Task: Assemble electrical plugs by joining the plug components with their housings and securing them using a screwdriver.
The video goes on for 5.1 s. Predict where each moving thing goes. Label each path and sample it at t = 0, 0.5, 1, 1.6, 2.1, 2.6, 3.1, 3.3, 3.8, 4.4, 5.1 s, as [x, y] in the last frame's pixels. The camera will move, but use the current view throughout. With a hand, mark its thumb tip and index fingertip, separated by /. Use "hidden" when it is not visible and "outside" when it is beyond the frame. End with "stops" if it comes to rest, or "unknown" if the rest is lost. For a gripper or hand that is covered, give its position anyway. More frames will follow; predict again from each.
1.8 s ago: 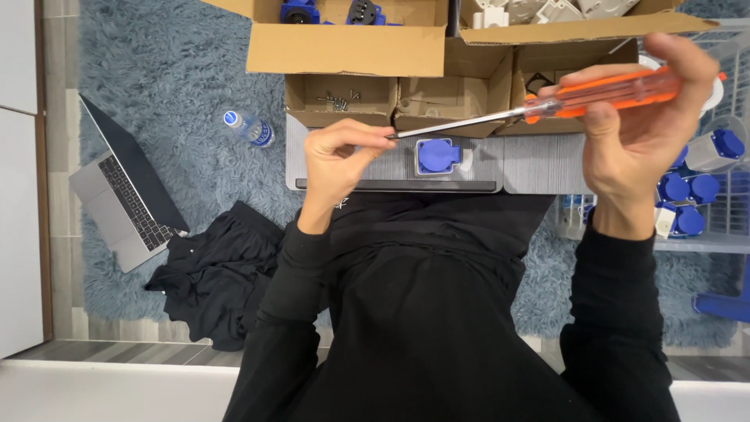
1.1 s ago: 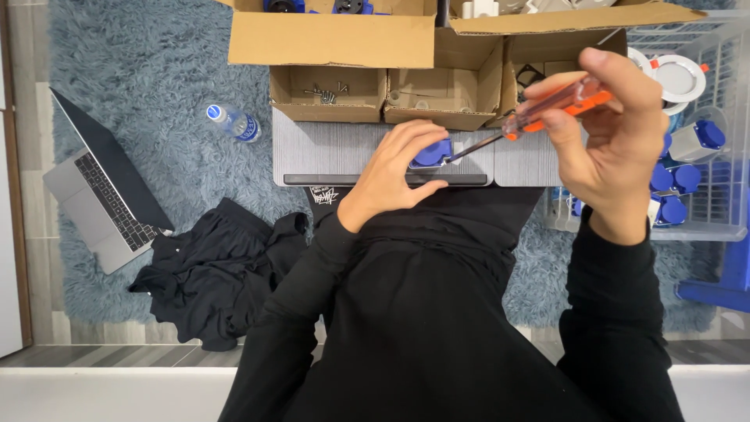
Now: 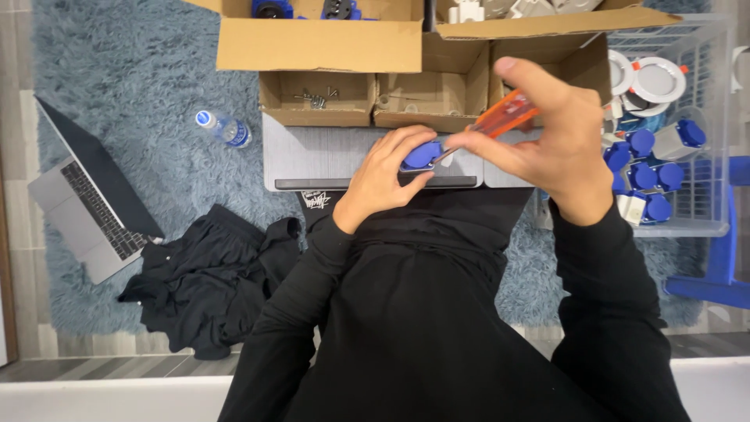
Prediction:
orange-handled screwdriver: [486, 127] [481, 125] [485, 119] [486, 120] [480, 129] [484, 129] [480, 130] [482, 131] [477, 132] [480, 136] [471, 140]
right hand: [449, 148]/[501, 71] [469, 145]/[494, 72] [457, 138]/[493, 58] [446, 139]/[490, 69] [481, 145]/[486, 71] [443, 159]/[494, 75] [459, 139]/[481, 81] [444, 144]/[487, 84] [471, 151]/[471, 89] [489, 145]/[473, 90] [472, 152]/[474, 106]

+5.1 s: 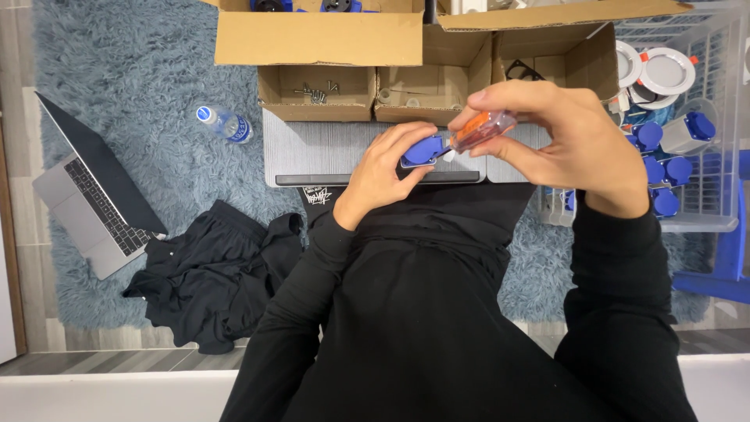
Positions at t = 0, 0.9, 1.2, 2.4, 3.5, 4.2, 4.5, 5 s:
orange-handled screwdriver: [471, 135] [428, 78] [367, 78] [478, 91] [517, 104] [509, 69] [482, 74] [477, 74]
small metal screw: hidden hidden hidden [331, 86] [377, 135] [427, 130] [424, 132] hidden
left hand: [432, 166]/[434, 130] [431, 167]/[432, 131] [429, 168]/[428, 132] [337, 112]/[318, 83] [378, 136]/[387, 125] [439, 170]/[417, 130] stops
right hand: [472, 147]/[473, 100] [449, 81]/[486, 47] [374, 86]/[389, 64] [526, 92]/[572, 73] [554, 86]/[614, 30] [524, 51]/outside [494, 75]/outside [453, 83]/[497, 0]

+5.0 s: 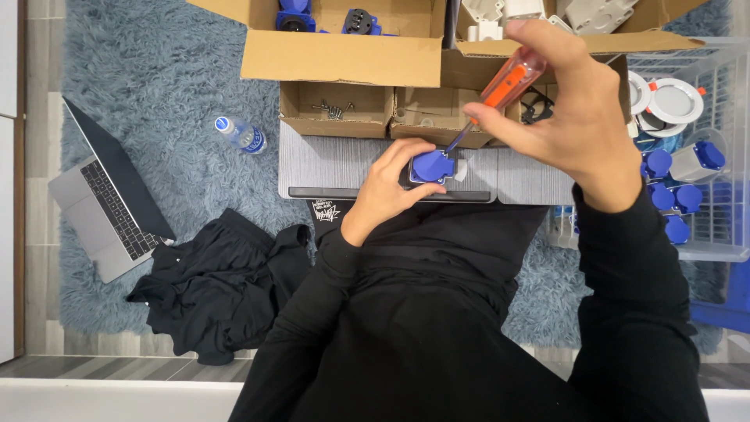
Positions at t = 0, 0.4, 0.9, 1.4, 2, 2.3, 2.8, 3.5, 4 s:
right hand: [470, 106]/[517, 31] [510, 109]/[506, 37] [467, 98]/[509, 24] [502, 114]/[494, 50] [455, 112]/[505, 44] [498, 117]/[489, 46] [446, 114]/[494, 49] [457, 110]/[491, 50] [497, 113]/[490, 39]

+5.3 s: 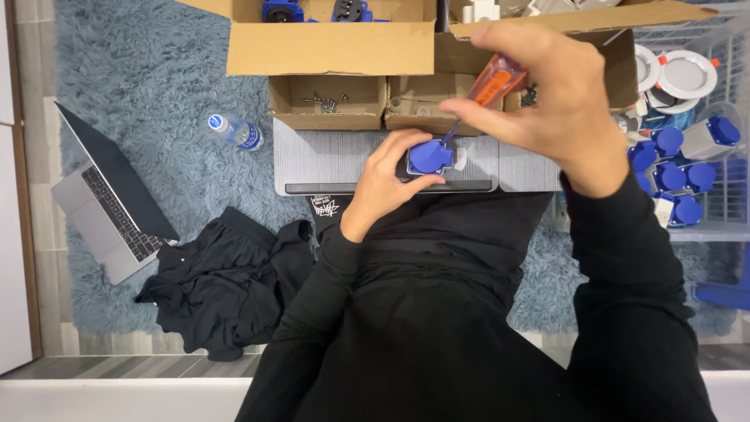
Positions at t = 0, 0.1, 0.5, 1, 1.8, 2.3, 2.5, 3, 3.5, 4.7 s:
orange-handled screwdriver: [483, 95] [481, 94] [480, 93] [466, 112] [452, 68] [370, 95] [387, 93] [474, 107] [496, 125] [549, 112]
small metal screw: hidden hidden hidden hidden hidden hidden [295, 110] [332, 111] [352, 127] [392, 150]
left hand: [444, 180]/[429, 137] [444, 180]/[429, 138] [445, 181]/[430, 138] [442, 180]/[426, 137] [435, 181]/[423, 137] [428, 179]/[422, 138] [435, 178]/[420, 136] [336, 135]/[318, 112] [347, 133]/[350, 123] [399, 162]/[402, 144]
right hand: [441, 105]/[478, 40] [435, 114]/[473, 35] [462, 121]/[481, 37] [474, 125]/[468, 65] [489, 54]/[487, 31] [387, 89]/[401, 67] [410, 84]/[436, 63] [527, 104]/[570, 83] [558, 121]/[598, 97] [614, 89]/[680, 43]

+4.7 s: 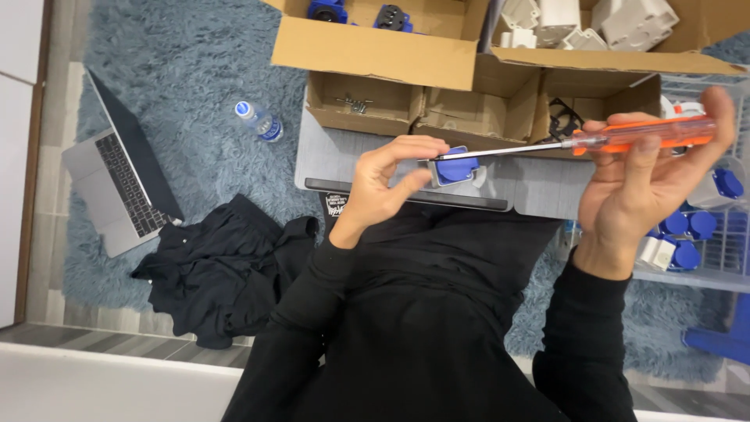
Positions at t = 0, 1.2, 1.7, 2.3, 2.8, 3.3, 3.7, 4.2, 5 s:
orange-handled screwdriver: [580, 143] [588, 156] [563, 154] [561, 149] [561, 147] [574, 147] [563, 145] [576, 145] [565, 150]
small metal screw: [425, 159] [493, 179] [497, 179] [499, 180] hidden hidden hidden hidden hidden
left hand: [432, 172]/[437, 155] [467, 191]/[462, 158] [459, 191]/[465, 157] stops
right hand: [647, 130]/[713, 96] [602, 155]/[680, 118] [550, 161]/[630, 112] [537, 155]/[595, 98] [534, 154]/[596, 101] [570, 162]/[617, 87] [529, 149]/[599, 93] [563, 162]/[618, 88] [531, 153]/[592, 101]

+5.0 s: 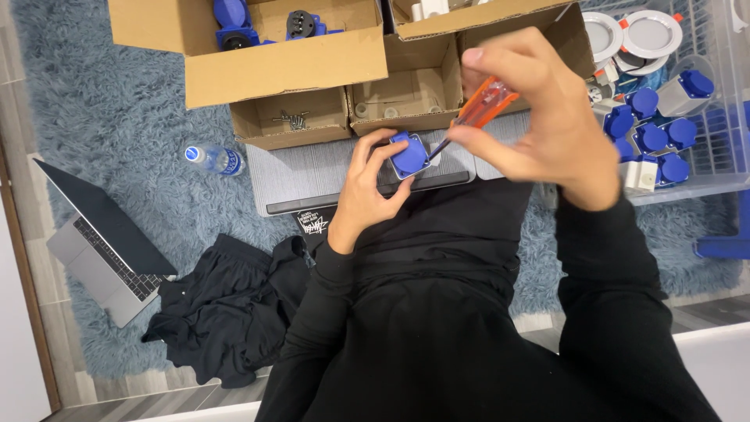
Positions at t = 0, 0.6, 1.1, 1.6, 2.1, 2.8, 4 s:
orange-handled screwdriver: [471, 115] [468, 122] [466, 120] [463, 128] [460, 131] [462, 128] [337, 101]
blue-capped socket with white housing: [408, 156] [409, 155] [408, 155] [408, 156] [408, 155] [406, 156] [393, 164]
left hand: [410, 176]/[404, 144] [410, 175]/[404, 143] [409, 175]/[403, 144] [410, 176]/[404, 145] [411, 175]/[404, 144] [412, 175]/[405, 146] [419, 176]/[389, 149]
right hand: [444, 125]/[473, 59] [426, 137]/[475, 74] [474, 130]/[465, 61] [426, 140]/[462, 82] [454, 152]/[465, 88] [443, 154]/[482, 82] [350, 108]/[358, 81]

